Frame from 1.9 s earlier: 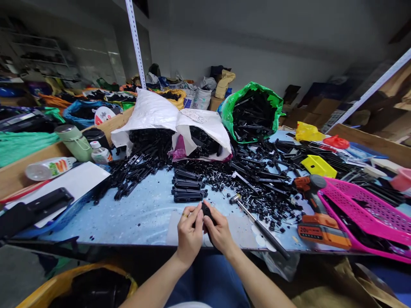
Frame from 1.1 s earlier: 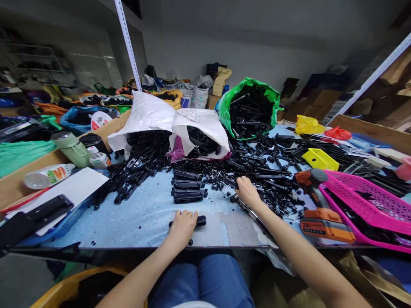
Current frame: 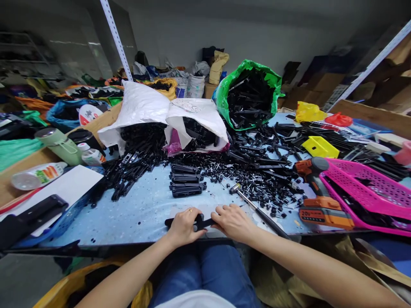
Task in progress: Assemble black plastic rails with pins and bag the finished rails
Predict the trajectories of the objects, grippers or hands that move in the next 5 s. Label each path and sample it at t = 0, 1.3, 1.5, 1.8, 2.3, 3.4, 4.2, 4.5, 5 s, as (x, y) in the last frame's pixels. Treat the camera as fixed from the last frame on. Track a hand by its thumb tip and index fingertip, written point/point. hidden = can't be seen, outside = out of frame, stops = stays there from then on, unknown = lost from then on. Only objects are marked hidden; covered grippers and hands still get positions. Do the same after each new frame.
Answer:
black plastic folding rail: (200, 223) (194, 220) (194, 220) (194, 220) (204, 220) (204, 221) (198, 219) (196, 218) (185, 201)
left hand: (205, 231)/(202, 218) (172, 214)/(175, 209) (171, 216)/(173, 211) (175, 219)/(180, 212) (209, 229)/(204, 215) (201, 220)/(195, 217) unknown
right hand: (213, 225)/(216, 219) (213, 196)/(211, 196) (211, 206)/(210, 207) (210, 216)/(203, 214) (212, 226)/(208, 209) (214, 226)/(223, 216) (206, 254)/(193, 238) (203, 160)/(203, 159) (205, 152)/(207, 150)

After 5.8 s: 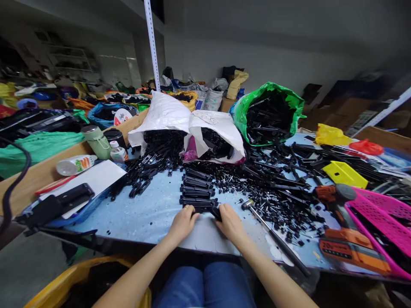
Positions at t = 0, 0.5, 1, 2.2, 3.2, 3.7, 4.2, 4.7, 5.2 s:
black plastic folding rail: (216, 213) (220, 231) (219, 219) (212, 228) (214, 236) (213, 235) (212, 231) stops
left hand: (198, 215)/(197, 217) (207, 220)/(210, 211) (207, 224)/(210, 211) (203, 230)/(208, 221) (218, 250)/(216, 226) (217, 245)/(213, 230) (226, 190)/(227, 192) (191, 219)/(187, 222) (197, 220)/(194, 214)
right hand: (218, 219)/(216, 210) (218, 215)/(211, 206) (214, 227)/(210, 206) (240, 220)/(229, 218) (226, 244)/(230, 238) (226, 241)/(229, 233) (242, 201)/(238, 199) (240, 216)/(236, 214) (232, 220)/(231, 220)

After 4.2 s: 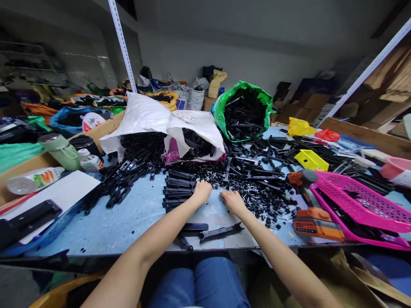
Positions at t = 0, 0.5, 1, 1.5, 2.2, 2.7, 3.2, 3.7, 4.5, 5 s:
left hand: (209, 188)/(211, 190) (174, 222)/(170, 225) (180, 222)/(178, 217) (177, 220)/(174, 217) (207, 240)/(204, 222) (207, 239)/(203, 224) (203, 238)/(201, 227) (182, 244)/(181, 251) (206, 245)/(203, 225) (202, 240)/(202, 225)
right hand: (225, 197)/(221, 196) (224, 212)/(221, 210) (215, 216)/(214, 217) (211, 220)/(206, 225) (209, 233)/(204, 221) (213, 237)/(205, 223) (210, 236)/(203, 219) (175, 236)/(171, 226) (253, 224)/(255, 233) (253, 228)/(258, 240)

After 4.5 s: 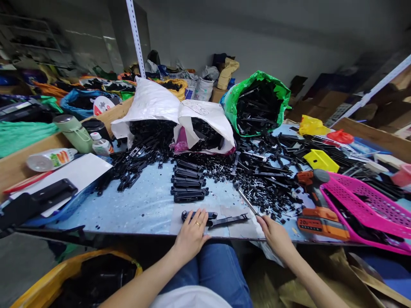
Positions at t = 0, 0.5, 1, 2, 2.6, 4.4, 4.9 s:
small hammer with black grip: (258, 218) (257, 219) (247, 213) stops
black plastic folding rail: (211, 220) (211, 219) (209, 227) (200, 224) (195, 226) (181, 215) (181, 215)
left hand: (211, 233)/(209, 214) (207, 228)/(207, 214) (209, 218)/(196, 221) (191, 225)/(197, 223) (186, 213)/(190, 235) (203, 183)/(191, 175) (199, 171)/(191, 166)
right hand: (258, 217)/(259, 226) (258, 221)/(261, 232) (225, 232)/(229, 227) (209, 215)/(198, 224) (214, 224)/(207, 239) unknown

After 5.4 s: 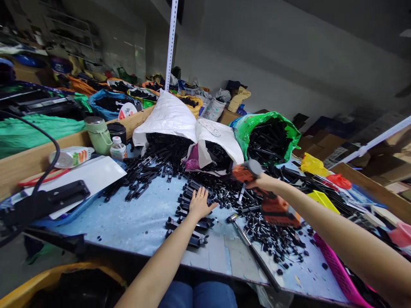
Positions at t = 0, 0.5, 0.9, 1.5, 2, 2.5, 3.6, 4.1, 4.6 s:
orange and grey cordless drill: (265, 192) (211, 167) (211, 172) (210, 189) (210, 204) (200, 219) (241, 184) (238, 185) (239, 193)
left hand: (217, 202)/(207, 191) (216, 204)/(208, 192) (218, 205)/(207, 192) (217, 227)/(204, 208) (218, 228)/(205, 209) (216, 226)/(206, 212) (198, 243)/(197, 219) stops
right hand: (246, 185)/(248, 186) (203, 170)/(208, 172) (204, 180)/(206, 179) (201, 195)/(201, 195) (203, 211)/(202, 210) (194, 225)/(193, 224) (225, 186)/(229, 185) (227, 190)/(227, 189) (228, 200)/(223, 196)

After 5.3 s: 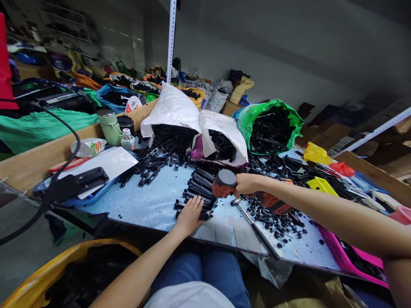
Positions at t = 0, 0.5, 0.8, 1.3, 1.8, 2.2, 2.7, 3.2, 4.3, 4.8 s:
orange and grey cordless drill: (249, 190) (248, 199) (246, 205) (323, 223) (322, 228) stops
small hammer with black grip: (256, 228) (256, 228) (256, 228) (256, 228) (256, 228) (256, 228) (256, 228) (251, 222) (241, 195) (256, 216)
black plastic folding rail: (193, 216) (193, 216) (193, 216) (193, 216) (193, 216) (193, 216) (193, 216) (193, 216) (193, 216) (210, 216)
left hand: (204, 219)/(204, 202) (203, 219)/(204, 202) (201, 217)/(204, 202) (209, 215)/(207, 212) (207, 215)/(207, 216) (203, 216)/(202, 216) (201, 217)/(197, 212) (212, 191)/(206, 183) (209, 200)/(204, 195) (210, 214)/(205, 213)
right hand: (237, 198)/(234, 198) (236, 209)/(233, 206) (234, 215)/(232, 213) (297, 203)/(300, 205) (314, 202)/(324, 204) (216, 179)/(214, 176) (211, 187)/(210, 184) (249, 222)/(252, 225) (237, 192)/(238, 198) (218, 220)/(216, 210)

